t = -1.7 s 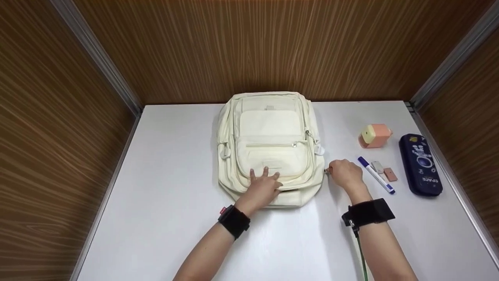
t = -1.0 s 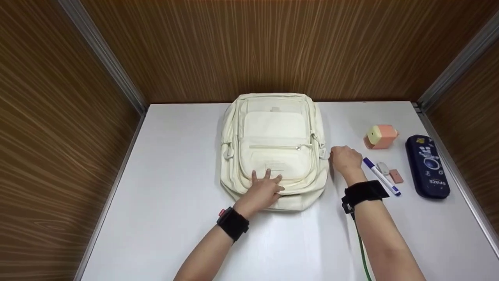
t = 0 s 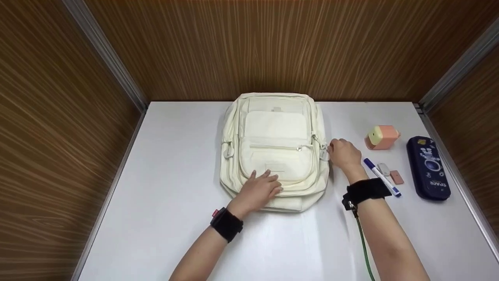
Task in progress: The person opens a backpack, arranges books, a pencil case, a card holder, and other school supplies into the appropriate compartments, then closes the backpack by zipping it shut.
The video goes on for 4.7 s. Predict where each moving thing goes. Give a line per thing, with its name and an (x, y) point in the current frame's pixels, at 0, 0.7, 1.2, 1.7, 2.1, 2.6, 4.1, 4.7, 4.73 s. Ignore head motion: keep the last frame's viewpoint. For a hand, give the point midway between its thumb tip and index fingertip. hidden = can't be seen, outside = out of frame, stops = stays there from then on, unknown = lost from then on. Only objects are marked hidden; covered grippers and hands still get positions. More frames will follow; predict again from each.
right hand: (334, 146) (320, 135) (321, 136) (321, 137) (320, 141) (321, 150) (326, 183) stops

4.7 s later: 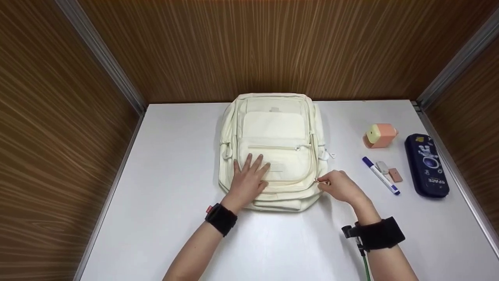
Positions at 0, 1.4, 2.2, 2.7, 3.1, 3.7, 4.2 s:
left hand: (273, 172) (275, 165) (278, 177) (280, 191) (277, 191) (275, 191) (257, 189)
right hand: (323, 181) (292, 196) (284, 195) (283, 193) (286, 189) stops

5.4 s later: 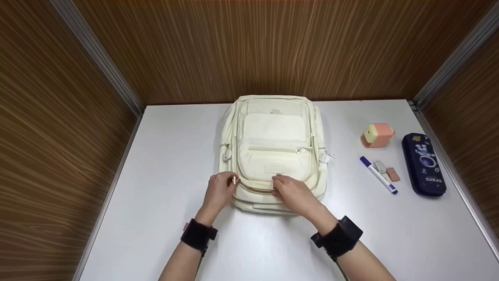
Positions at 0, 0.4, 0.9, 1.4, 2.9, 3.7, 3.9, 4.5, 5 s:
left hand: (241, 178) (239, 174) (236, 161) (237, 147) (255, 153) (259, 166) (257, 165) (258, 162) (250, 159)
right hand: (278, 189) (280, 191) (281, 193) (283, 193) (281, 183) (282, 173) (283, 174) (292, 166) (292, 158)

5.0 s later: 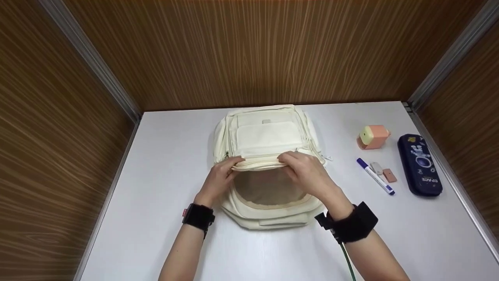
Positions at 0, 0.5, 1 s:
left hand: (247, 163) (247, 153) (245, 149)
right hand: (288, 162) (295, 151) (362, 144)

